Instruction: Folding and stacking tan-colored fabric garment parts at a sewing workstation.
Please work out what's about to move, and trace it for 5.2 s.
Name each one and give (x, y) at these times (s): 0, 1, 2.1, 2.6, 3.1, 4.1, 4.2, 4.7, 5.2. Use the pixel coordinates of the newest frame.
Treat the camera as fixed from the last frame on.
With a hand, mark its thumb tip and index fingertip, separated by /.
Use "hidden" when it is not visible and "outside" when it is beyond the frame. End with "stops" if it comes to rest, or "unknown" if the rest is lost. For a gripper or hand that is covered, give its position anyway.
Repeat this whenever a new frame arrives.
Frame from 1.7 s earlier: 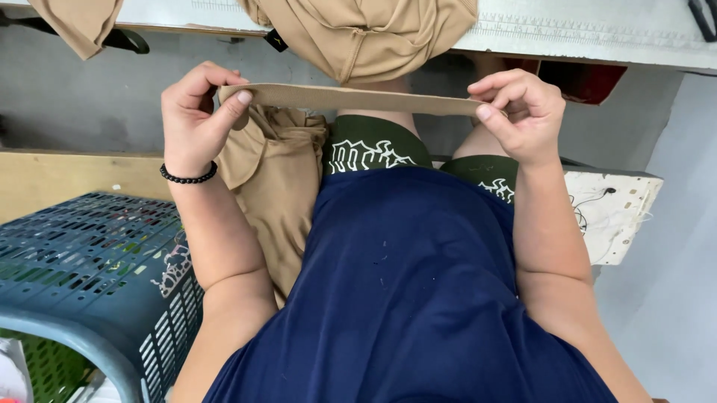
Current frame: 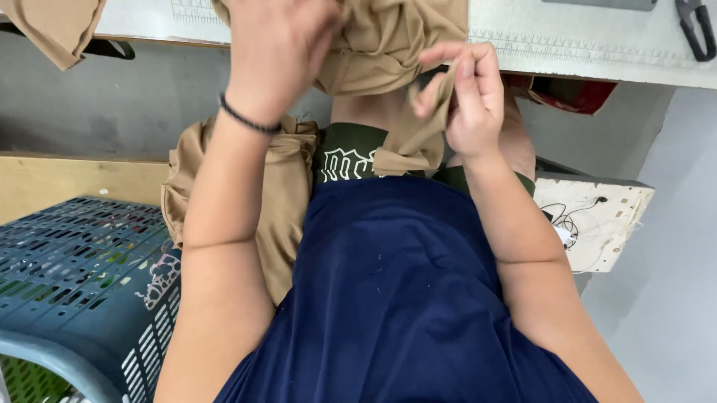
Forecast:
tan ribbed fabric panel: (420, 129) (413, 123) (411, 125) (429, 74) (437, 72) hidden hidden hidden hidden
tan ribbed garment: (375, 39) (384, 78) (397, 64) (363, 36) (373, 28) (360, 25) (359, 25) (377, 29) (372, 25)
left hand: (339, 20)/(332, 34) (299, 108)/(326, 121) (333, 94)/(322, 104) unknown
right hand: (461, 61)/(451, 72) (398, 130)/(404, 124) (416, 97)/(424, 103) outside/(427, 1) (385, 6)/outside (376, 6)/(381, 14) (389, 4)/(387, 10) (403, 8)/outside (396, 32)/outside

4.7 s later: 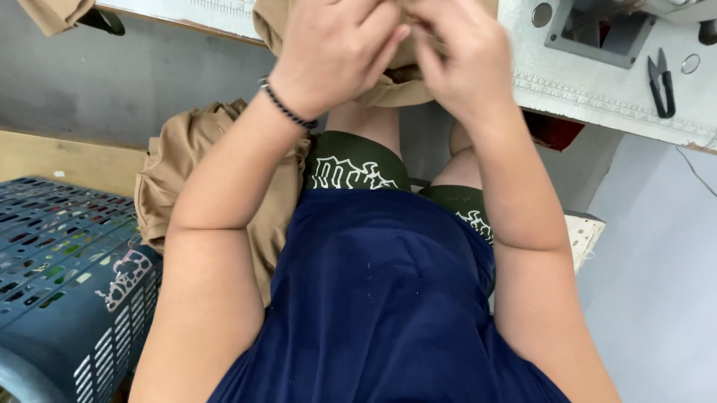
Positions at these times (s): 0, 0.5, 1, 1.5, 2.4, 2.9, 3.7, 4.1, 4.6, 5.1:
tan ribbed fabric panel: hidden hidden (444, 192) (447, 156) (395, 145) (401, 144) (398, 143) (403, 145) (407, 151) (378, 77)
tan ribbed garment: (398, 50) (392, 45) (387, 77) stops
right hand: (426, 35)/(416, 19) (415, 55)/(437, 21) (481, 155)/(476, 142) (525, 144)/(530, 133) (463, 152)/(470, 151) (481, 146)/(482, 165) (478, 141)/(468, 151) (491, 146)/(481, 149) (491, 144)/(488, 156) (458, 68)/(478, 57)

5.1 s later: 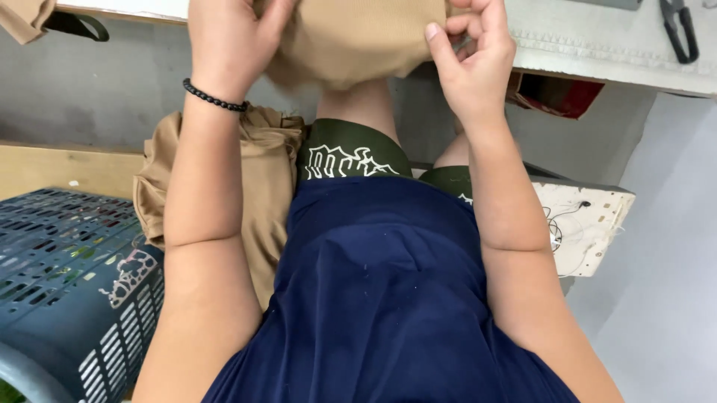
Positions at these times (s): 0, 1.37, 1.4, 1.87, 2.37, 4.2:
tan ribbed fabric panel: (353, 47) (386, 163) (387, 177) (381, 121) (371, 41) (361, 38)
tan ribbed garment: (354, 56) (354, 56) (354, 56) (354, 56) (354, 56) outside
left hand: outside (385, 139)/(414, 100) (394, 153)/(421, 94) (304, 97)/(292, 106) (303, 11)/outside outside
right hand: (437, 26)/(456, 10) (397, 163)/(399, 127) (400, 168)/(396, 139) (456, 149)/(455, 110) unknown

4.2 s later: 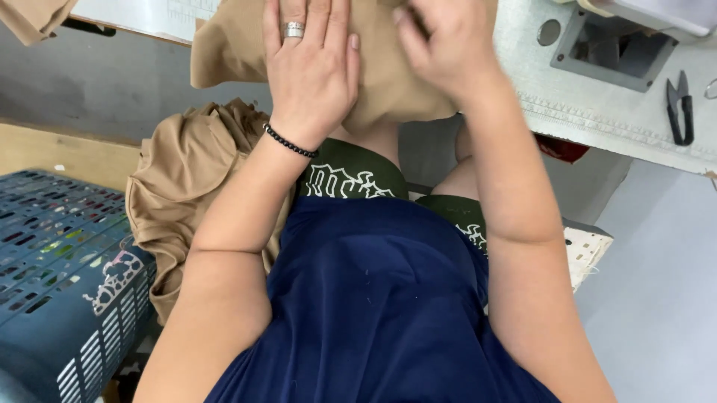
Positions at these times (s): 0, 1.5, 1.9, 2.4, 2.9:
tan ribbed fabric panel: (375, 84) (364, 63) (353, 68) (358, 68) (373, 65)
tan ribbed garment: (381, 13) outside outside outside outside
left hand: (354, 33)/outside outside (289, 0)/outside outside outside
right hand: (405, 9)/(415, 13) outside (395, 8)/outside outside outside

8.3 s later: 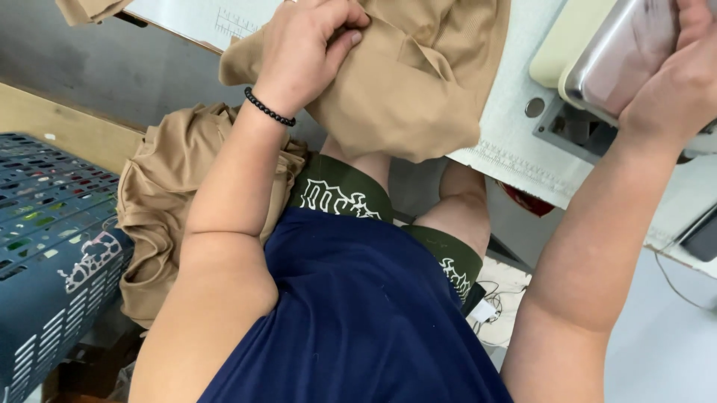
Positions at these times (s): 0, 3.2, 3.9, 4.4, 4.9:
tan ribbed fabric panel: (375, 110) (380, 123) (391, 97) (389, 105) (394, 159)
tan ribbed garment: (437, 34) (407, 40) (427, 22) (422, 24) (388, 75)
left hand: (353, 33)/(361, 29) (369, 65)/(379, 24) (364, 52)/(375, 11) (368, 62)/(367, 42) (377, 179)/(374, 168)

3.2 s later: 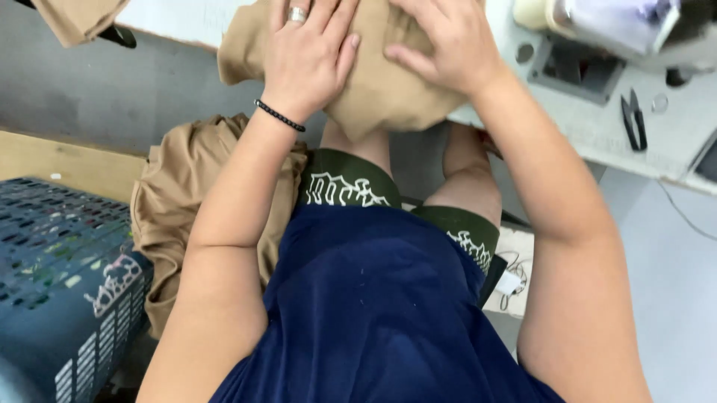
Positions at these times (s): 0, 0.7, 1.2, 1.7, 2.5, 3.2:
tan ribbed fabric panel: (375, 90) (382, 60) (381, 68) (395, 117) (385, 195) (364, 84)
tan ribbed garment: (387, 17) outside outside (373, 55) stops
left hand: (355, 33)/outside (348, 18)/outside (354, 29)/(349, 11) (383, 139)/(377, 128) (427, 224)/(415, 222) unknown

